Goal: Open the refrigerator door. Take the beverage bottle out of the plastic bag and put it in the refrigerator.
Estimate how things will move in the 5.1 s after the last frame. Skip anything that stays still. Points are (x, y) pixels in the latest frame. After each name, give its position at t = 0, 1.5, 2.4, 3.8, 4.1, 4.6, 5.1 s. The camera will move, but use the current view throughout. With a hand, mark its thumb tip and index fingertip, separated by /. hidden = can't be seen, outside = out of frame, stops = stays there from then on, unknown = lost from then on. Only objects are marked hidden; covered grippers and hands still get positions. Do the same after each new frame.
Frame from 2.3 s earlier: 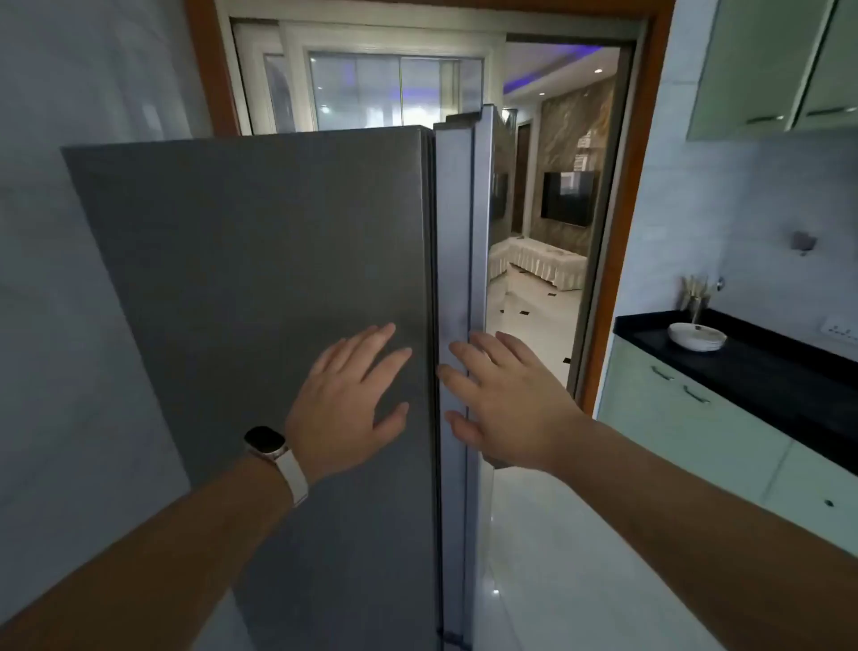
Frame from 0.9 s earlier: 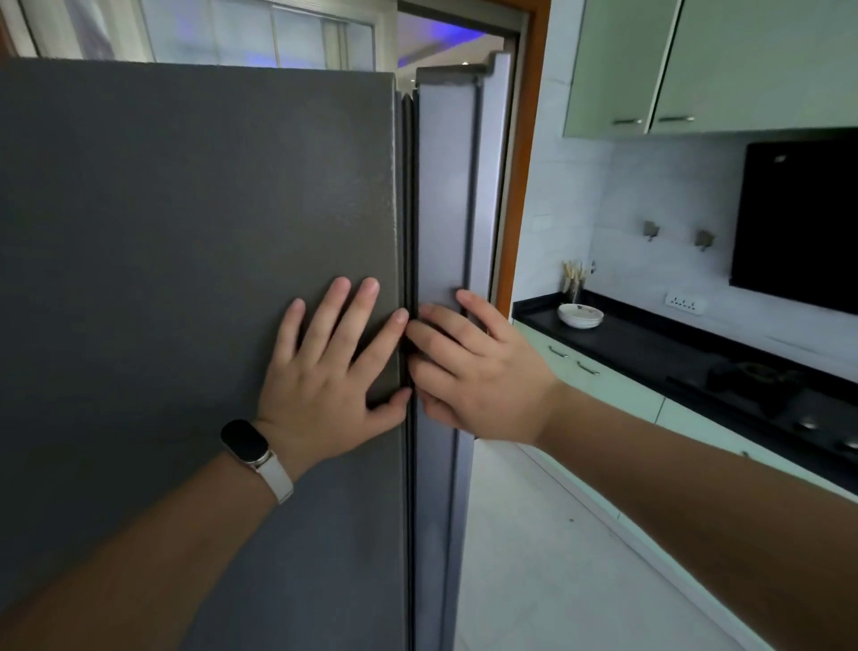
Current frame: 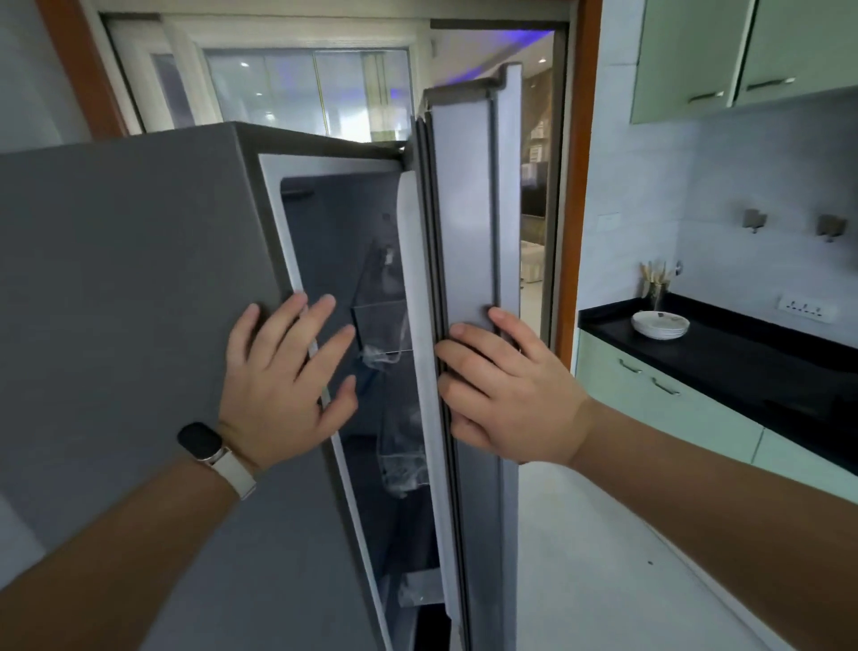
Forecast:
gray refrigerator door: (469, 389) (629, 273) (611, 239) (619, 227) (618, 216) stops
left hand: (347, 365)/(343, 322) (637, 284)/(647, 240) (649, 245)/(660, 220) (605, 235)/(615, 209) (614, 233)/(618, 210) (670, 258)/(674, 238) (774, 300)/(780, 281)
right hand: (448, 392)/(448, 369) (686, 339)/(678, 303) (668, 298)/(664, 267) (626, 269)/(618, 251) (638, 270)/(631, 251) (709, 273)/(711, 253) (837, 302)/(857, 281)

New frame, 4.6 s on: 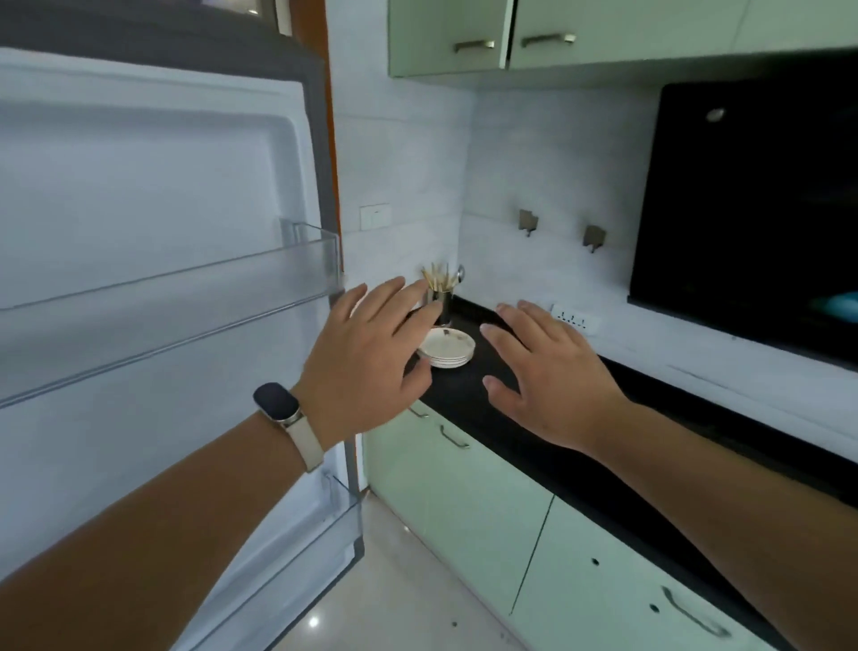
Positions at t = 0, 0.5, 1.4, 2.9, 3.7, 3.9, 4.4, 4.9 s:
left hand: (422, 354)/(427, 307) (600, 462)/(599, 404) outside unknown
right hand: (489, 381)/(490, 331) (711, 496)/(721, 427) unknown

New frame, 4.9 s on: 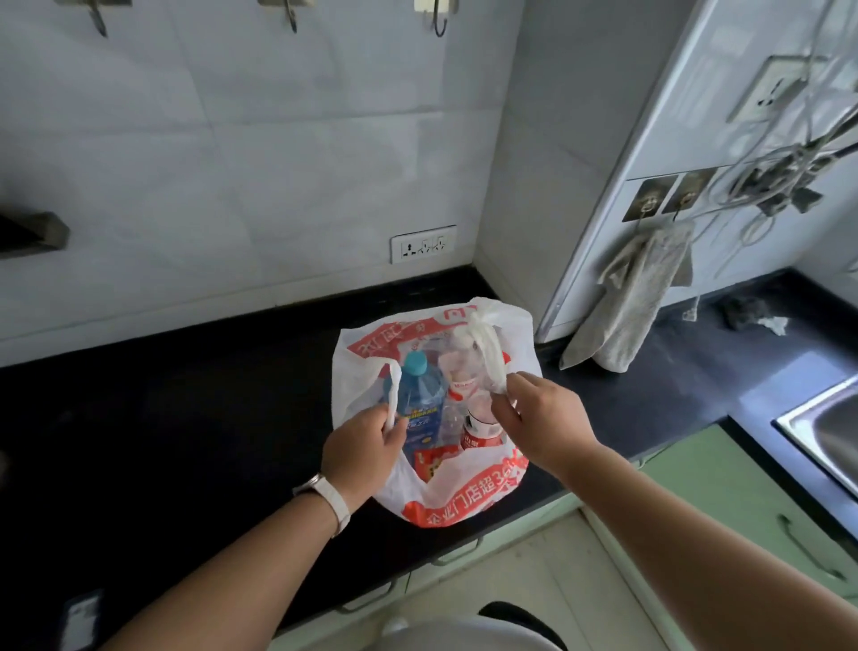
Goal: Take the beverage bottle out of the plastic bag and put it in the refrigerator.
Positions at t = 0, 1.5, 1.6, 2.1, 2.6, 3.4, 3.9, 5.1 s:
white and red plastic bag: (437, 413) (437, 422) (440, 417) (455, 418) (455, 420) (454, 430) (462, 424) (462, 424)
red-capped mineral water bottle: (483, 419) (483, 419) (483, 419) (483, 419) (483, 419) (483, 419) (483, 419) (476, 402)
left hand: (404, 418)/(390, 439) (363, 466)/(321, 412) (349, 445)/(295, 394) (388, 441)/(377, 378) (395, 441)/(383, 378) (418, 457)/(392, 409) (418, 422)/(395, 375) (428, 420)/(391, 382)
right hand: (496, 392)/(519, 408) (536, 427)/(538, 386) (537, 417)/(541, 368) (540, 380)/(517, 331) (515, 377)/(512, 343) (513, 423)/(508, 383) (512, 430)/(518, 391) (459, 433)/(471, 387)

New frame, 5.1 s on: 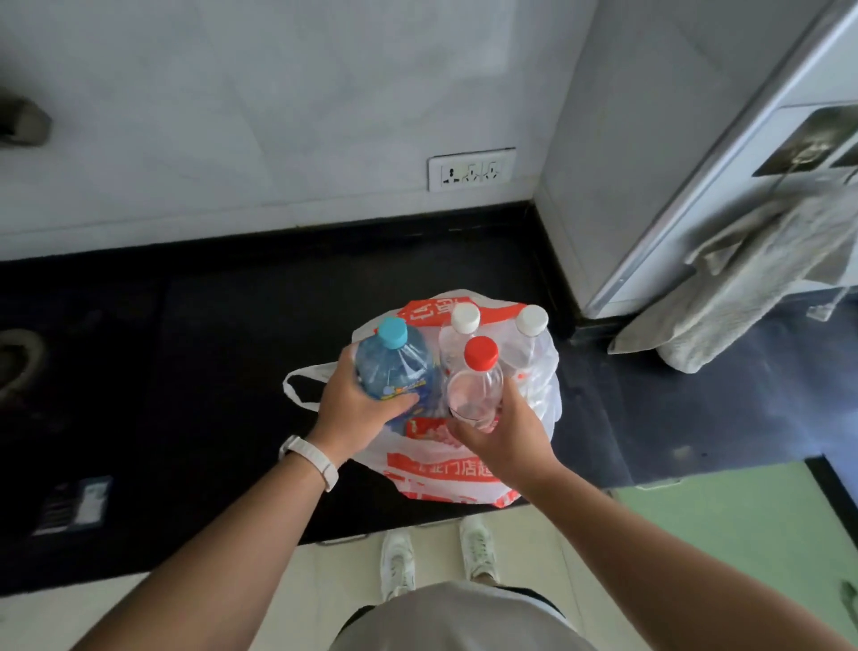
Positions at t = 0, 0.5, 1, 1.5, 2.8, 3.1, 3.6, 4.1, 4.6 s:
blue beverage bottle: (394, 372) (333, 386) (163, 567) outside hidden hidden hidden hidden hidden
red-capped mineral water bottle: (476, 389) (430, 373) (301, 449) outside hidden hidden hidden hidden hidden
left hand: (415, 400)/(382, 348) (365, 403)/(311, 364) (206, 563)/(115, 540) outside unknown
right hand: (444, 424)/(472, 372) (412, 432)/(425, 372) (300, 510)/(296, 452) outside unknown

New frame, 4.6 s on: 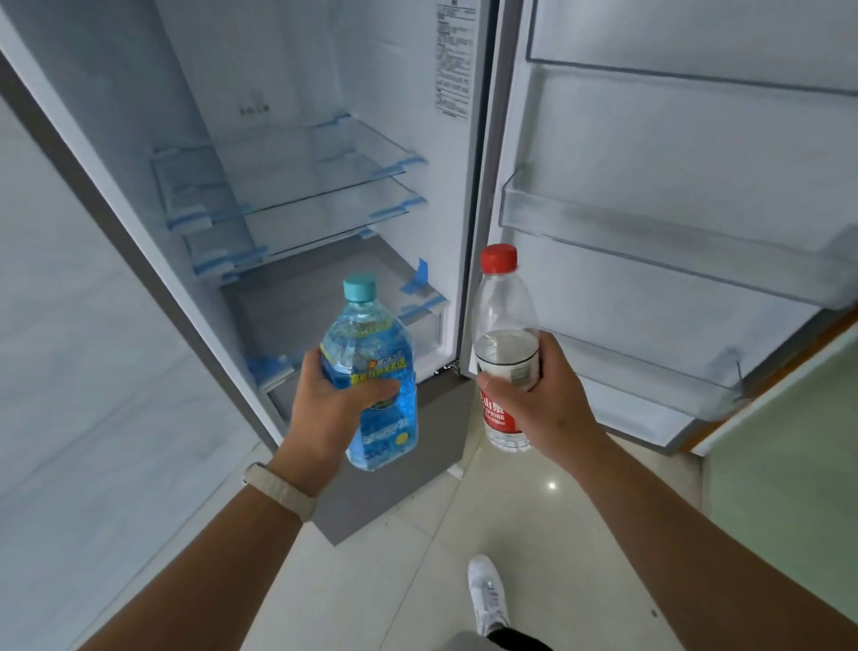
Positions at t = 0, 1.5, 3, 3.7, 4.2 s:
blue beverage bottle: (370, 378) (207, 138) (214, 113) (196, 92) (190, 81)
red-capped mineral water bottle: (505, 352) (324, 110) (285, 106) (253, 89) (244, 85)
left hand: (402, 391)/(356, 351) (239, 141)/(191, 138) (256, 163)/(211, 128) (249, 135)/(193, 119) (243, 118)/(187, 113)
right hand: (478, 377)/(502, 343) (311, 146)/(321, 114) (274, 158)/(295, 137) (255, 133)/(269, 117) (248, 126)/(255, 109)

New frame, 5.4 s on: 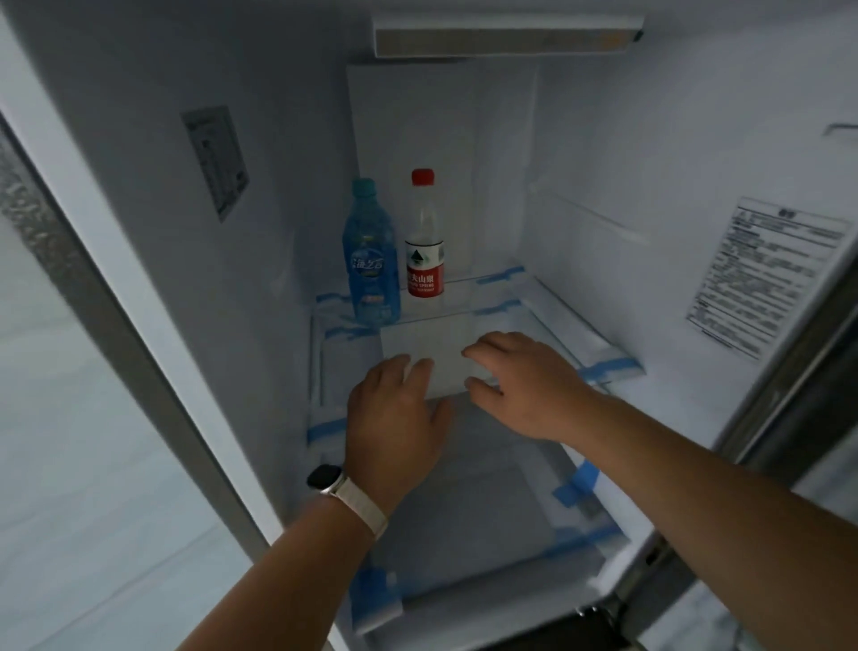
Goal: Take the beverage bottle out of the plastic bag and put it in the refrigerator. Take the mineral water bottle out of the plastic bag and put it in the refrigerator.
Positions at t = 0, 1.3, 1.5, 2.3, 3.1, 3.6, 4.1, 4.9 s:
left hand: (444, 401)/(423, 375) outside unknown

